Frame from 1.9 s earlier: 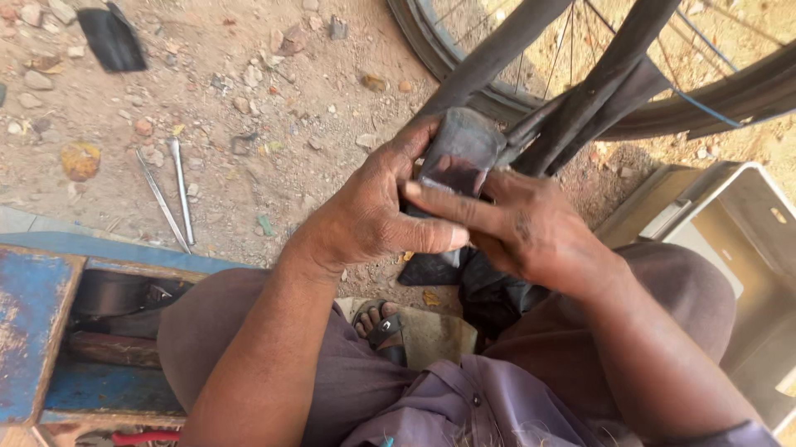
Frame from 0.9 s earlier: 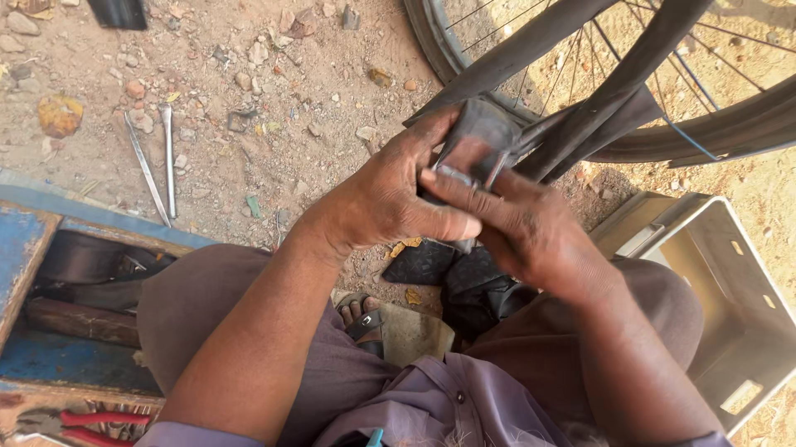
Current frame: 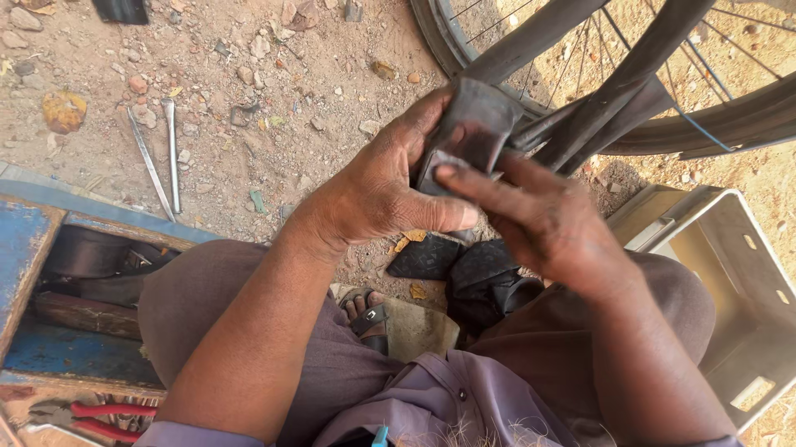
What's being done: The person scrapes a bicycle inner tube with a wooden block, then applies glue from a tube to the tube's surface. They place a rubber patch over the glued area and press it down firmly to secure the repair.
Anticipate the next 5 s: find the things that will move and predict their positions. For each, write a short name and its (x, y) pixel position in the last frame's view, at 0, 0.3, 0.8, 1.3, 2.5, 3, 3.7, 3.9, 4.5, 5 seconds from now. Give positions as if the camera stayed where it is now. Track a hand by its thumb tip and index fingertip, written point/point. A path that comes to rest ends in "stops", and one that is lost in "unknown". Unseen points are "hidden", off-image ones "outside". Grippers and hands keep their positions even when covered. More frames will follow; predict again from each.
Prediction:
black bicycle inner tube: (468, 139) (481, 137) (480, 136) (480, 157) (476, 140) (494, 132) (484, 119) (487, 115) (488, 105) (444, 100)
yellow and red glue tube: hidden hidden (541, 173) (605, 186) (509, 177) (523, 164) (517, 151) (515, 148) (491, 201) (505, 186)
left hand: (469, 219)/(487, 90) (472, 222)/(483, 81) (474, 208)/(478, 90) (488, 229)/(494, 97) (472, 219)/(482, 92) (479, 217)/(495, 103) (476, 213)/(489, 76) (476, 211)/(480, 72) (472, 201)/(461, 50) (463, 177)/(431, 46)
right hand: (484, 195)/(451, 156) (484, 211)/(449, 172) (534, 204)/(553, 123) (623, 197)/(685, 175) (511, 205)/(480, 171) (509, 187)/(473, 152) (497, 199)/(461, 160) (501, 189)/(473, 146) (501, 214)/(481, 170) (503, 215)/(514, 149)

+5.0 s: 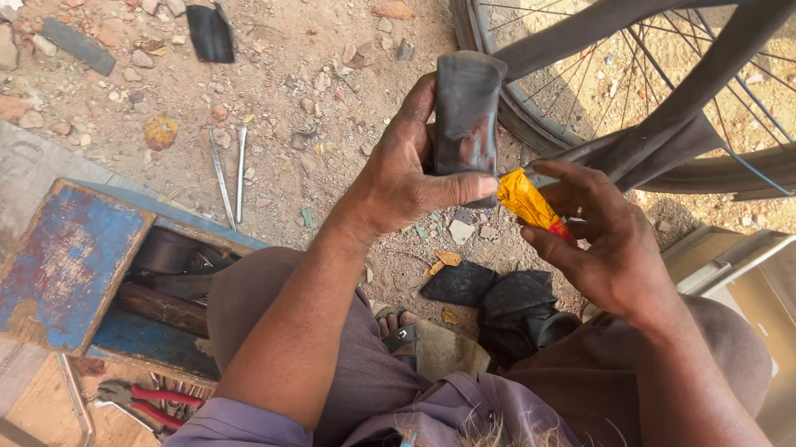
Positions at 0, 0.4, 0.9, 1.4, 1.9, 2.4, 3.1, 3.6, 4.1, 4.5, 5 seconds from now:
black bicycle inner tube: (468, 124) (472, 132) (506, 180) (548, 164) (548, 164) (548, 164) (548, 164) (513, 189) (500, 192) (532, 185) (515, 164)
yellow and red glue tube: (532, 206) (571, 193) (515, 269) (591, 197) (535, 219) (534, 211) (528, 201) hidden hidden hidden hidden
small square black rubber patch: hidden hidden hidden (449, 205) (464, 206) (476, 213) (470, 204) (462, 214) (455, 224) (449, 230) (451, 217)
left hand: (488, 194)/(465, 77) (495, 205)/(469, 82) (504, 165)/(517, 138) (456, 128)/(466, 144) (488, 120)/(500, 115) (522, 147)/(528, 126) (511, 155)/(506, 108) (223, 166)/(216, 144) (418, 140)/(426, 163) (452, 140)/(490, 164) (412, 109)/(480, 119)
right hand: (529, 233)/(542, 171) (584, 216)/(627, 148) (532, 283)/(518, 226) (614, 200)/(620, 127) (537, 204)/(532, 162) (526, 202)/(555, 188) (534, 195)/(562, 185) (557, 169)/(543, 169) (587, 176)/(585, 177) (552, 208)/(548, 209) (464, 252)/(482, 231)

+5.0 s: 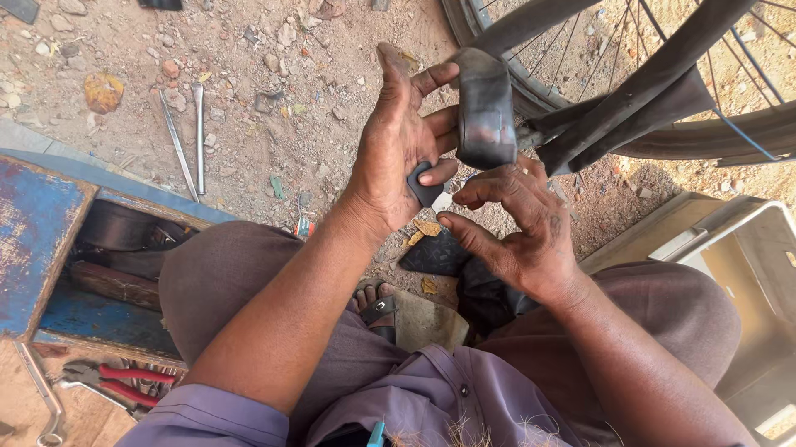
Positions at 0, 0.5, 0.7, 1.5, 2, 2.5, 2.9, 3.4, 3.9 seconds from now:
black bicycle inner tube: (486, 118) (483, 112) (476, 104) (601, 161) (542, 135) (542, 141) (535, 146) (534, 148) (521, 157)
small square black rubber patch: (424, 184) (428, 181) (519, 155) (560, 108) (583, 81) (576, 115) (567, 138) (549, 156) (529, 174)
left hand: (374, 61)/(454, 74) (370, 63)/(451, 70) (380, 67)/(434, 59) (543, 218)/(541, 185) (509, 177)/(497, 142) (504, 190)/(501, 147) (493, 199)/(494, 167) (492, 205)/(495, 167) (486, 205)/(493, 165)
right hand: (439, 221)/(457, 197) (458, 213)/(458, 197) (543, 161)/(550, 149) (649, 80)/(635, 57) (608, 95)/(586, 79) (612, 128)/(615, 86) (606, 152)/(607, 112) (575, 165)/(578, 130) (556, 171)/(558, 143)

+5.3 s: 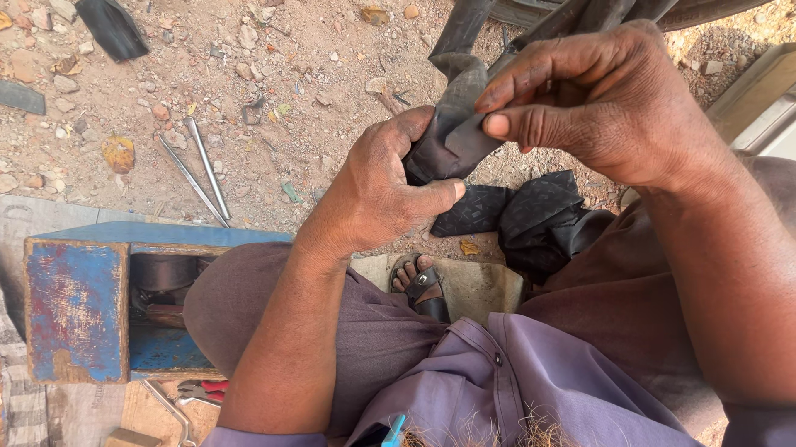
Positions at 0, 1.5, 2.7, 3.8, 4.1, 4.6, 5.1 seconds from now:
black bicycle inner tube: (445, 139) (439, 140) (431, 140) (444, 124) (438, 124) (446, 110) (446, 95)
small square black rubber patch: (473, 140) (462, 154) (447, 156) (458, 136) (438, 142) (450, 123) (444, 121)
left hand: (462, 188)/(457, 124) (460, 190)/(449, 115) (445, 191)/(438, 154) (473, 165)/(458, 155) (437, 128)/(452, 128) (453, 126)/(464, 105) (461, 121)/(465, 125)
right hand: (491, 123)/(486, 100) (483, 137)/(476, 117) (469, 151)/(457, 108) (467, 121)/(466, 88) (494, 83)/(493, 64) (504, 52)/(476, 39) (552, 9)/(476, 13)

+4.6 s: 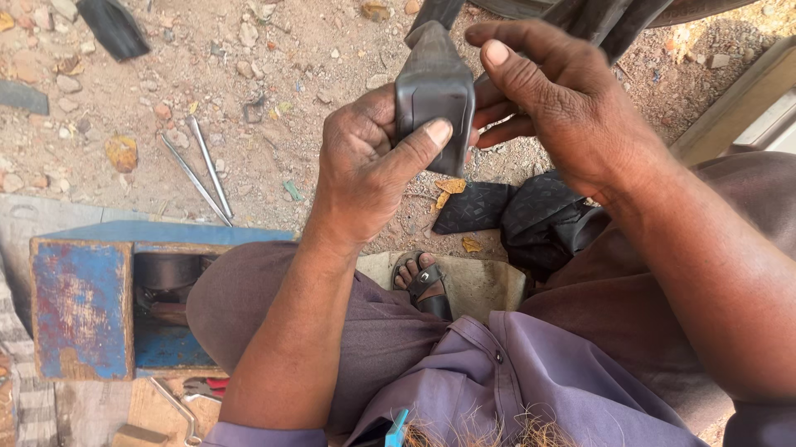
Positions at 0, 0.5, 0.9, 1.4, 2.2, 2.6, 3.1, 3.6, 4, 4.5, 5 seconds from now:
black bicycle inner tube: (435, 109) (436, 94) (430, 90) (427, 98) (365, 68) (361, 56) (393, 50) (400, 59) (419, 51) (403, 46) (402, 50)
small square black rubber patch: (439, 122) (435, 120) (425, 111) (429, 117) (372, 82) (367, 66) (399, 67) (411, 78) (437, 67) (424, 66) (420, 66)
left hand: (442, 125)/(454, 103) (452, 120)/(456, 124) (429, 105)/(434, 137) (435, 116)/(457, 118) (377, 53)/(386, 47) (370, 54)/(389, 52) (397, 57)/(401, 81) (440, 90)/(429, 85) (447, 95)/(450, 82) (435, 85)/(442, 80) (449, 88)/(445, 76)
right hand: (492, 51)/(465, 37) (537, 7)/(465, 12) (525, 29)/(461, 18) (512, 28)/(437, 16) (416, 135)/(418, 29) (404, 138)/(414, 48) (418, 92)/(421, 21) (441, 100)/(441, 11) (437, 89)/(439, 12) (441, 89)/(436, 16) (440, 69)/(426, 16)

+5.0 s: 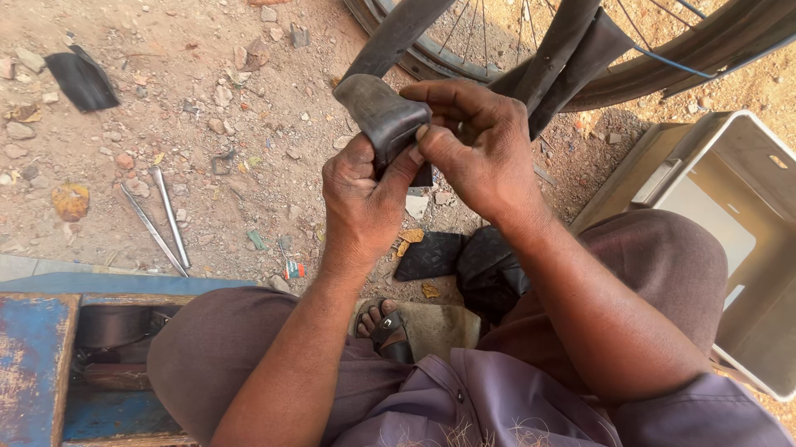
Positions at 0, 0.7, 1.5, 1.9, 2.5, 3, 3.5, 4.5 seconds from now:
black bicycle inner tube: (386, 119) (378, 120) (396, 108) (382, 119) (395, 103) (377, 124) (375, 122) (365, 124)
small square black rubber patch: (400, 133) (389, 134) (414, 123) (395, 134) (415, 120) (392, 138) (385, 138) (371, 135)
left hand: (424, 152)/(420, 142) (424, 145)/(414, 116) (411, 146)/(408, 119) (409, 148)/(405, 123) (410, 145)/(404, 118) (420, 148)/(415, 125) (405, 159)/(398, 118) (415, 158)/(402, 124)
right hand: (419, 137)/(406, 94) (419, 135)/(408, 126) (400, 148)/(402, 115) (399, 149)/(396, 114) (392, 139)/(400, 100) (397, 142)/(398, 106) (409, 144)/(406, 97) (404, 145)/(395, 115)

